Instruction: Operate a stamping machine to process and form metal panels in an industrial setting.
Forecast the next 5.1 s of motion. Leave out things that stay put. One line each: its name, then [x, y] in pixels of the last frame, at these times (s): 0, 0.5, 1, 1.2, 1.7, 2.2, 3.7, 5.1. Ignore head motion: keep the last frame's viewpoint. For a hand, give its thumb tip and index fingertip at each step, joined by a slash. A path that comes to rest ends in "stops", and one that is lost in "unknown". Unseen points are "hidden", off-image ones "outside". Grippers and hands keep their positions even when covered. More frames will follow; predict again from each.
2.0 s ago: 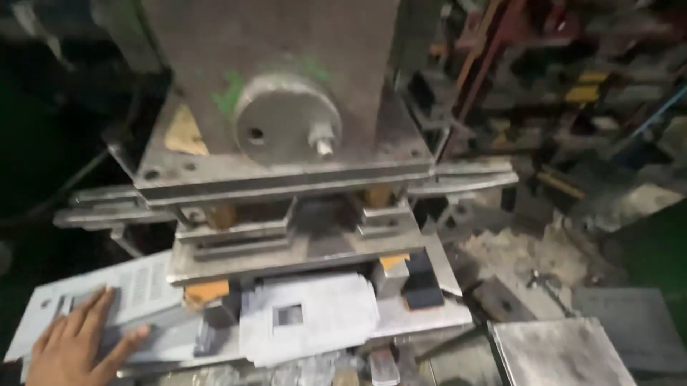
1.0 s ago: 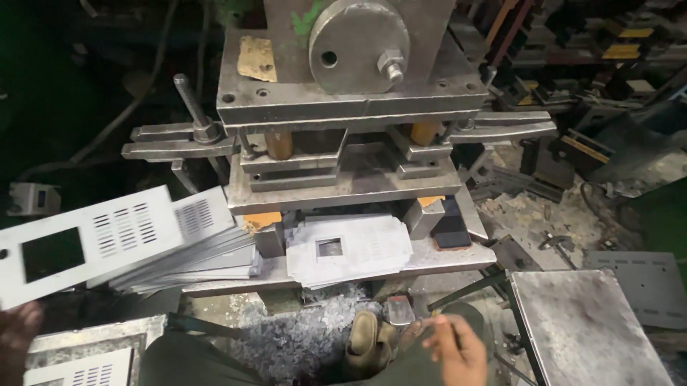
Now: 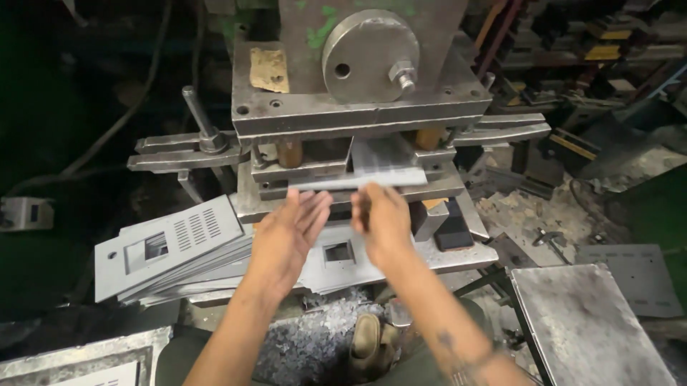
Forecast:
grey vented metal panel: [360, 175] [368, 155] [367, 149] [369, 151] [364, 159] [366, 244] [355, 252] hidden
grey vented metal panel: [169, 246] [169, 246] [164, 240] [158, 244] [134, 260] [174, 265] [368, 150] [359, 242]
grey vented metal panel: hidden hidden hidden hidden [169, 230] [169, 230] [169, 230] [134, 253]
left hand: [292, 199]/[314, 202] [169, 259]/[180, 254] [107, 279]/[105, 288] [88, 285]/[98, 293] [53, 316]/[64, 316] [94, 317]/[105, 313] [64, 298]/[87, 306] [38, 289]/[53, 295]
right hand: [372, 188]/[364, 192] [368, 170]/[364, 163] [364, 171]/[360, 165] [365, 171]/[361, 164] [367, 167]/[360, 162] [396, 269]/[388, 277] [364, 166]/[360, 166] [388, 262]/[381, 272]

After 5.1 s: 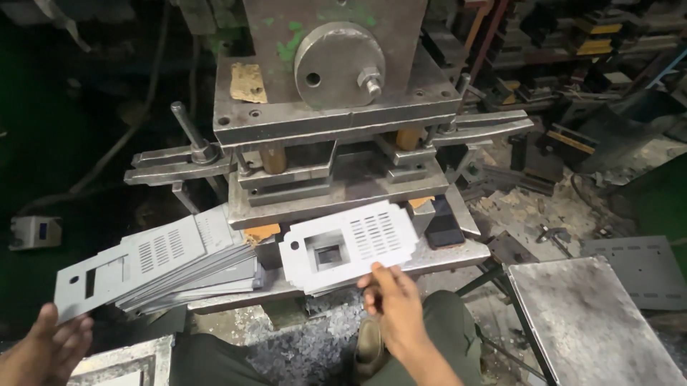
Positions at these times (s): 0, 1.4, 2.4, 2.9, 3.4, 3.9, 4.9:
grey vented metal panel: [131, 268] [132, 253] [359, 178] [356, 155] [357, 154] [354, 163] [352, 250]
grey vented metal panel: hidden hidden [158, 268] [158, 268] [158, 267] [154, 266] [139, 263]
left hand: [45, 310]/[60, 315] [54, 305]/[56, 305] [288, 209]/[298, 204] unknown
right hand: [377, 262]/[371, 273] [355, 299]/[343, 309] [353, 189]/[350, 197] [363, 172]/[358, 166] [357, 173]/[352, 167] [356, 175]/[354, 168] [380, 272]/[372, 290]

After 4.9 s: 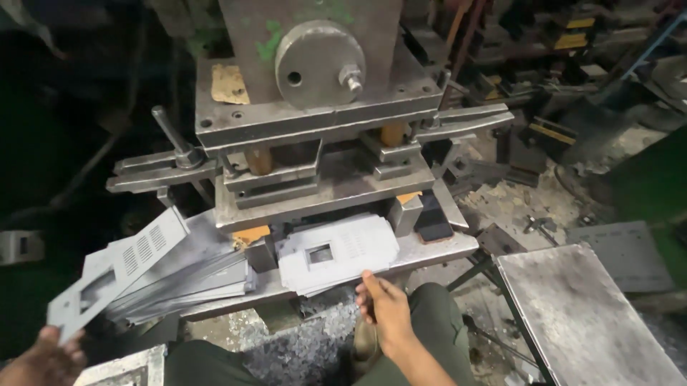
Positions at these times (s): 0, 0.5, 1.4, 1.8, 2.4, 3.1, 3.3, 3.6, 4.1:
grey vented metal panel: [118, 273] [176, 239] [328, 150] [333, 148] [329, 155] [333, 273] [315, 285] stops
grey vented metal panel: hidden [149, 277] [149, 277] [149, 277] [136, 262] [157, 266] [279, 234] [343, 174] [340, 147]
right hand: [367, 272]/[360, 290] [359, 289]/[351, 303] [337, 165]/[327, 167] [341, 171]/[334, 168] [341, 169]/[331, 165] [381, 271]/[375, 279] [369, 272]/[362, 287] [347, 187]/[336, 192] [347, 169]/[338, 163]

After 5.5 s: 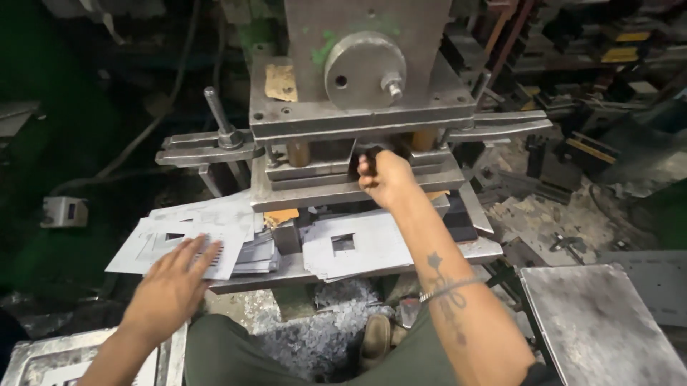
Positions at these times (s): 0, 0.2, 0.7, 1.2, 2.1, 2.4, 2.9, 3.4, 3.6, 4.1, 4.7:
grey vented metal panel: [370, 148] [359, 185] [356, 237] [356, 237] [356, 237] [356, 237] [356, 237] [356, 237] [356, 237] hidden hidden
grey vented metal panel: [175, 247] [170, 249] [259, 233] [362, 208] [370, 141] [374, 141] [370, 143] [367, 140] [359, 203] [359, 237] [359, 237]
grey vented metal panel: hidden hidden [195, 226] [195, 226] [195, 226] [195, 226] [195, 226] [188, 234] [202, 230] [287, 260] [364, 177]
left hand: [208, 287]/[215, 240] [177, 282]/[191, 245] [248, 264]/[263, 237] [279, 259]/[259, 213] [239, 281]/[220, 217] [240, 280]/[222, 216] [239, 273]/[225, 216] [200, 255]/[217, 225] [170, 242]/[183, 214] [291, 284]/[311, 249] [254, 232]/[232, 205]
right hand: [370, 157]/[367, 157] [384, 202]/[381, 210] [348, 276]/[338, 272] [405, 213]/[393, 212] [376, 161]/[367, 160] [375, 166]/[369, 162] [374, 164]/[368, 157] [379, 155]/[372, 161] [396, 224]/[385, 233] [345, 280]/[339, 277] [409, 179]/[400, 186]

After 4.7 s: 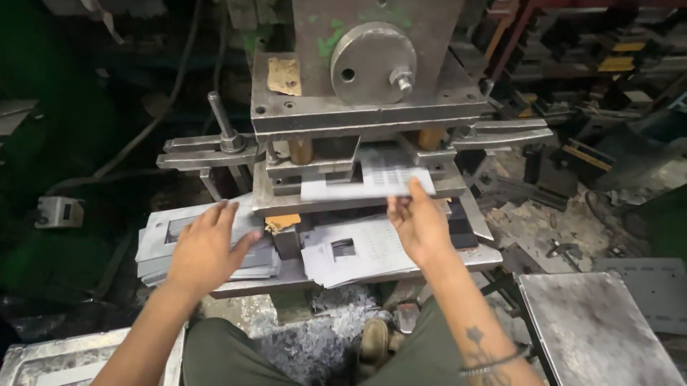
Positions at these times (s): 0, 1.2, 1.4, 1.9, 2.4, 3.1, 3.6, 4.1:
grey vented metal panel: [367, 182] [376, 149] [376, 148] [374, 151] [373, 152] [361, 250] stops
grey vented metal panel: [193, 227] [193, 227] [193, 227] [203, 236] [201, 237] [263, 260] [349, 240] [377, 159]
left hand: [255, 236]/[233, 209] [253, 262]/[228, 219] [254, 262]/[228, 219] [238, 265]/[231, 229] [209, 267]/[215, 240] [257, 284]/[272, 250] [306, 302]/[304, 246] [239, 282]/[220, 230]
right hand: [413, 186]/[403, 192] [376, 169]/[371, 162] [374, 169]/[368, 165] [375, 170]/[368, 165] [377, 165]/[369, 161] [373, 284]/[368, 292] [403, 243]/[389, 251] [399, 203]/[386, 208]

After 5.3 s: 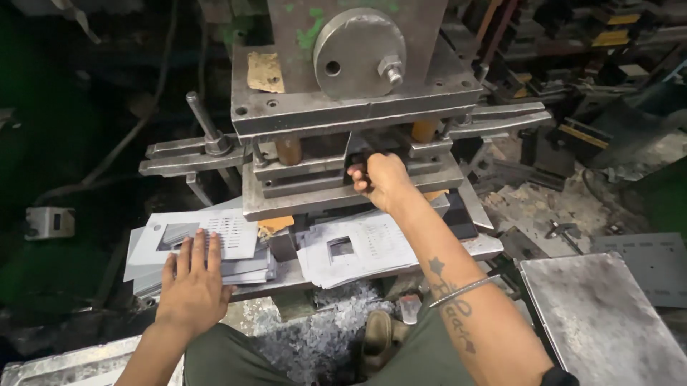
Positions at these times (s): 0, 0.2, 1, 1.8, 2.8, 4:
grey vented metal panel: [367, 144] [368, 145] [366, 145] [368, 146] [361, 185] [356, 245]
grey vented metal panel: [193, 237] [193, 237] [184, 269] [188, 265] [188, 254] [284, 318]
left hand: [229, 289]/[210, 237] [226, 291]/[210, 235] [185, 296]/[195, 268] [198, 298]/[200, 272] [158, 292]/[159, 264] [268, 382]/[262, 343]
right hand: [368, 167]/[357, 162] [367, 168]/[357, 163] [372, 164]/[366, 165] [381, 151]/[371, 151] [390, 198]/[378, 209] [304, 325]/[297, 320]

